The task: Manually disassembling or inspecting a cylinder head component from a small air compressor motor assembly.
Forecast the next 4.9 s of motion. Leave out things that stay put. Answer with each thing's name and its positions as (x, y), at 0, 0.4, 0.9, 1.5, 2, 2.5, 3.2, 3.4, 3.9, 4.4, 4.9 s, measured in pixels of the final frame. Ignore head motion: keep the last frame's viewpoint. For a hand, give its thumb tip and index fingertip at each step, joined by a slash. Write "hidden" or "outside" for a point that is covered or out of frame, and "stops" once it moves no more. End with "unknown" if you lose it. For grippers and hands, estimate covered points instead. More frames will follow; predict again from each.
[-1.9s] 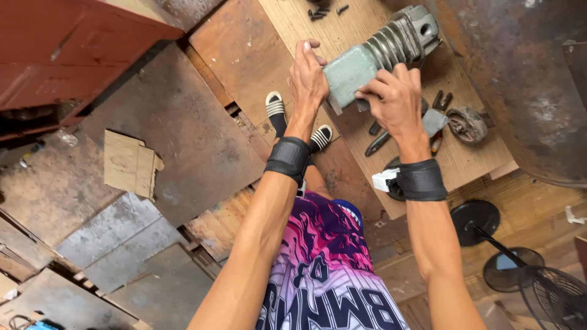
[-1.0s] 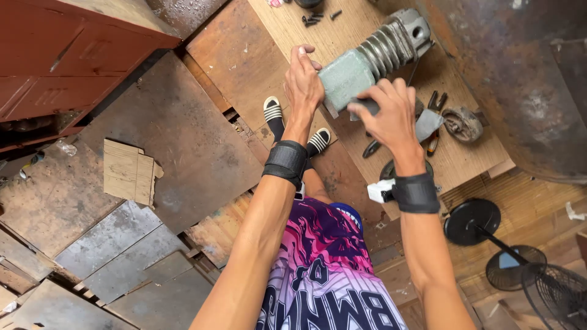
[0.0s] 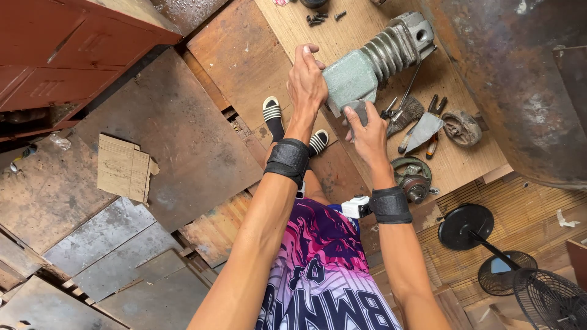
gray sandpaper piece: (358, 112) (359, 109) (354, 118) (355, 102) (351, 109) (358, 113) (356, 114) (359, 98) (353, 93) (360, 92) (348, 105)
right hand: (346, 108)/(349, 115) (348, 101)/(351, 105) (345, 107)/(355, 111) (345, 101)/(356, 102) (342, 107)/(357, 112) (344, 109)/(358, 111) (342, 105)/(352, 109) (347, 90)/(359, 96) (339, 85)/(355, 87) (342, 100)/(372, 91) (343, 123)/(349, 94)

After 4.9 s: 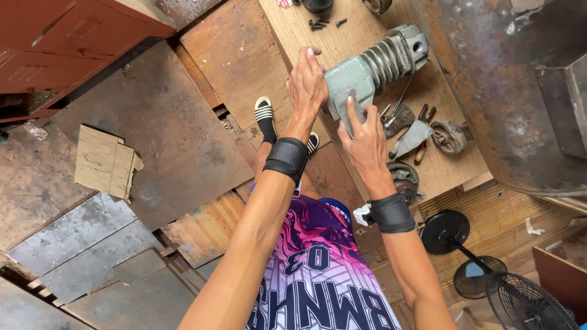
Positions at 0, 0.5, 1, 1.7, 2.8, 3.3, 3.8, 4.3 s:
gray sandpaper piece: (348, 108) (368, 87) (355, 100) (365, 76) (358, 98) (348, 95) (350, 94) (350, 89)
right hand: (342, 126)/(350, 98) (354, 103)/(364, 76) (348, 113)/(357, 89) (357, 94)/(368, 71) (351, 111)/(359, 87) (341, 110)/(343, 87) (342, 109)/(343, 87) (339, 104)/(343, 82)

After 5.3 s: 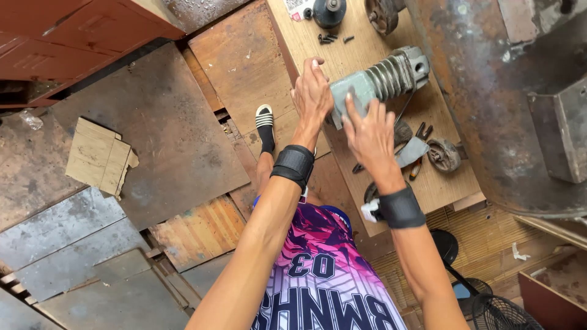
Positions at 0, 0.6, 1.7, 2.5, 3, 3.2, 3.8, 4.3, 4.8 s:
gray sandpaper piece: (353, 101) (353, 111) (356, 101) (343, 100) (340, 99) (341, 99) (347, 116) (346, 111) (343, 110)
right hand: (345, 116)/(350, 91) (349, 127)/(347, 103) (347, 112)/(344, 100) (347, 99)/(337, 99) (346, 100)/(336, 97) (348, 103)/(337, 99) (351, 114)/(343, 111) (352, 111)/(341, 106) (350, 109)/(341, 105)

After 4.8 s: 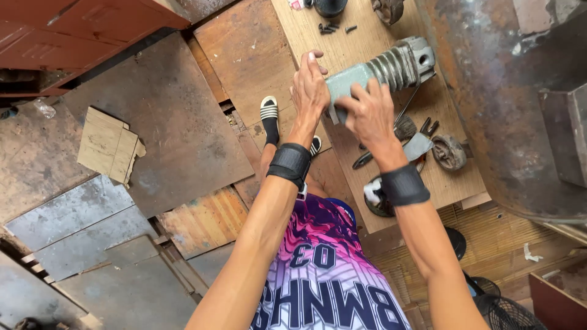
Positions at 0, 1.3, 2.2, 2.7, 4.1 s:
gray sandpaper piece: (341, 108) (348, 108) (353, 107) (354, 105) (350, 124)
right hand: (349, 106)/(338, 102) (350, 106)/(346, 104) (360, 100)/(351, 100) (354, 102)/(351, 101) (364, 120)/(350, 115)

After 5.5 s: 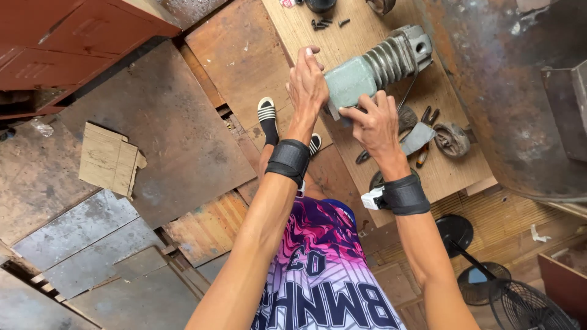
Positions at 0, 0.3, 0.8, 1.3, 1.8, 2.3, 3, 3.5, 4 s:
gray sandpaper piece: (348, 119) (351, 117) (342, 86) (337, 86) (345, 75) (417, 130) (399, 129) stops
worn paintbrush: (406, 119) (406, 119) (406, 119) (406, 119) (406, 119) (406, 119) (406, 119) (414, 154) (435, 110)
left hand: (309, 54)/(319, 54) (309, 55)/(318, 53) (308, 54)/(318, 51) (312, 50)/(321, 47) (324, 53)/(331, 52) (341, 69)/(342, 68) (347, 71)/(344, 68) (289, 101)/(284, 87) (205, 163)/(204, 166)
right hand: (358, 116)/(345, 111) (363, 109)/(351, 106) (344, 82)/(341, 83) (349, 82)/(338, 81) (353, 76)/(346, 73) (427, 135)/(427, 123) (378, 153)/(392, 158) (414, 161)/(425, 163) (440, 122)/(453, 115)

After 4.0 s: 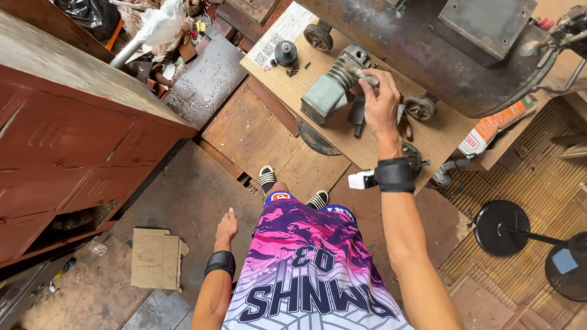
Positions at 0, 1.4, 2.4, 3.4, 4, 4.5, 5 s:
worn paintbrush: (363, 77) (332, 119) (308, 104) (346, 130) (326, 88) (360, 117) (344, 76)
left hand: (231, 207)/(232, 213) (230, 153)/(231, 161) (213, 168)/(217, 175) (214, 166)/(218, 174) (215, 167)/(220, 173) (206, 179)/(211, 186) (226, 163)/(232, 168)
right hand: (362, 77)/(368, 69) (333, 126)/(338, 120) (311, 100)/(316, 95) (347, 126)/(353, 127) (329, 86)/(334, 82) (362, 108)/(368, 106) (346, 72)/(350, 68)

